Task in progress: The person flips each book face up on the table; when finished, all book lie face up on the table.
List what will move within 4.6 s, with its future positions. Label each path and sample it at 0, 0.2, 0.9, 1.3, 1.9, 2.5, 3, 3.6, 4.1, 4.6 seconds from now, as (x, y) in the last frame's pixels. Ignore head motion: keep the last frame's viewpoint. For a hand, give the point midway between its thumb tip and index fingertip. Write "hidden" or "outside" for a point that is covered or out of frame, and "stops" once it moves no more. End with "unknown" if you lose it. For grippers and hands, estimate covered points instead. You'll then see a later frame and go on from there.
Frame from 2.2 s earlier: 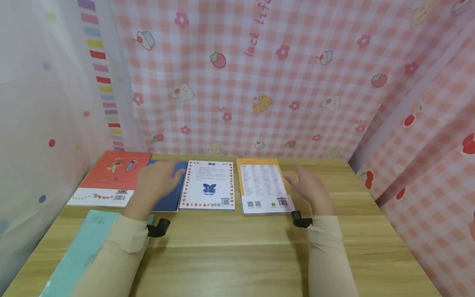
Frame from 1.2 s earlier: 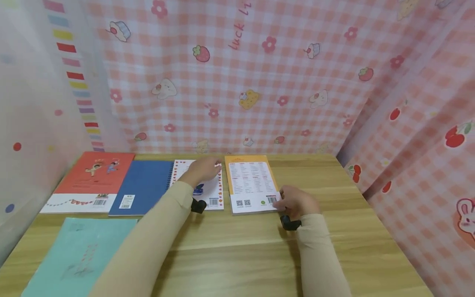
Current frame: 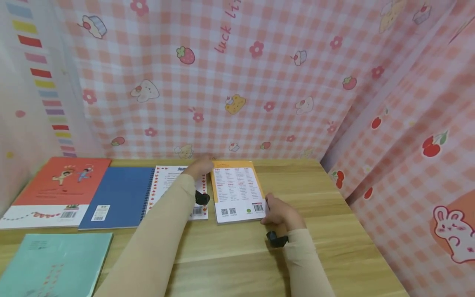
left hand: (213, 161) (212, 161) (214, 162) (216, 161) (217, 160) (216, 157) (216, 152) stops
right hand: (261, 210) (260, 209) (263, 216) (261, 215) (261, 211) (263, 210) (263, 208) (265, 205) (267, 203) (269, 200)

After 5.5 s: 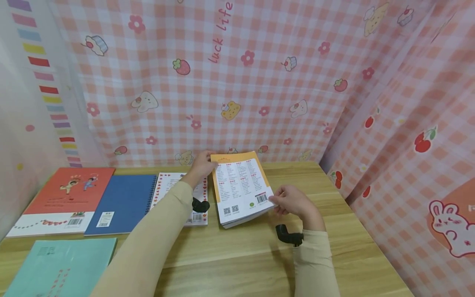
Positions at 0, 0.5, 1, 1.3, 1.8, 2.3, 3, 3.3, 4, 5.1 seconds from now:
orange and white book with illustrated cover: (240, 185) (241, 185) (241, 185) (243, 184) (246, 179) (247, 178) (248, 176) (248, 172) (248, 175) (239, 178)
left hand: (216, 157) (216, 158) (214, 163) (214, 164) (214, 164) (214, 163) (216, 166) (217, 166) (222, 168) (221, 154)
right hand: (269, 197) (270, 194) (270, 188) (274, 179) (276, 173) (273, 173) (274, 167) (275, 165) (272, 163) (257, 164)

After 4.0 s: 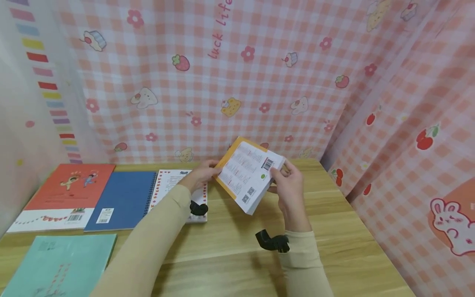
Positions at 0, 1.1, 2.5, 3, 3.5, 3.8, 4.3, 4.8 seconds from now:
orange and white book with illustrated cover: (248, 172) (239, 175) (232, 181) (231, 185) (228, 182) (228, 175) (221, 178) (219, 183)
left hand: (222, 165) (221, 151) (217, 143) (215, 144) (212, 144) (215, 147) (210, 156) (209, 155)
right hand: (272, 160) (257, 162) (242, 172) (240, 173) (235, 179) (230, 181) (217, 188) (206, 197)

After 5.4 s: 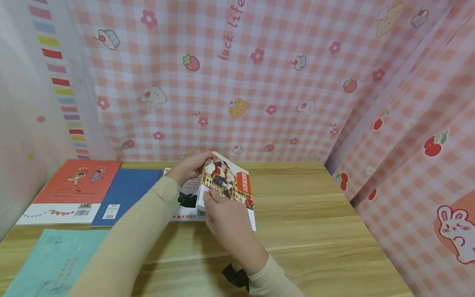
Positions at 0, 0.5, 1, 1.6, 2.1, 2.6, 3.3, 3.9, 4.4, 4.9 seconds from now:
orange and white book with illustrated cover: (226, 186) (227, 181) (223, 170) (221, 169) (223, 170) (223, 171) (229, 174) (231, 183) (236, 185) (241, 187)
left hand: (216, 157) (212, 148) (202, 141) (199, 139) (201, 138) (201, 138) (205, 139) (209, 150) (213, 155) (222, 161)
right hand: (208, 200) (207, 199) (215, 194) (235, 187) (246, 182) (253, 182) (255, 187) (251, 194) (255, 195) (261, 194)

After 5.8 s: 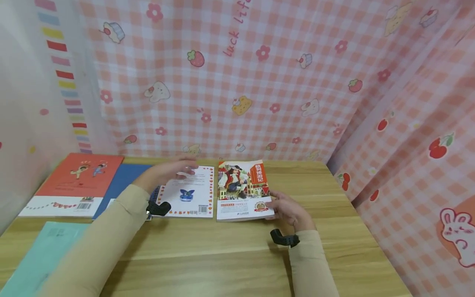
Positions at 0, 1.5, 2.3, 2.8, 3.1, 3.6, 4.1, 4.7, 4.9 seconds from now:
left hand: (197, 161) (162, 203) (159, 203) (169, 200) (170, 198) (169, 198) (170, 199) (172, 193) (172, 194)

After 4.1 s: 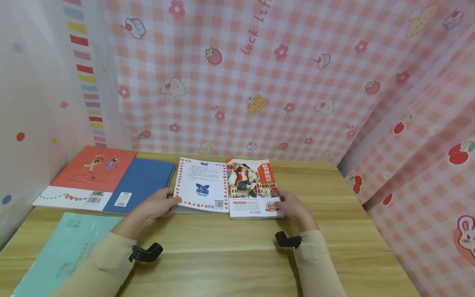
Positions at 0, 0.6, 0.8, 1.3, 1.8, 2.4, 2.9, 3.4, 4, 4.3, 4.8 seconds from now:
white book with blue butterfly and red border: (203, 185) (203, 182) (203, 184) (201, 184) (202, 180) (200, 176) (200, 175) (199, 174) stops
left hand: (182, 195) (185, 190) (184, 191) (183, 192) (181, 189) (180, 182) (179, 179) (177, 177) (175, 174) stops
right hand: (272, 196) (272, 195) (271, 196) (271, 195) (271, 195) (271, 194) (272, 194) (270, 195) (270, 195) (271, 194) (246, 181)

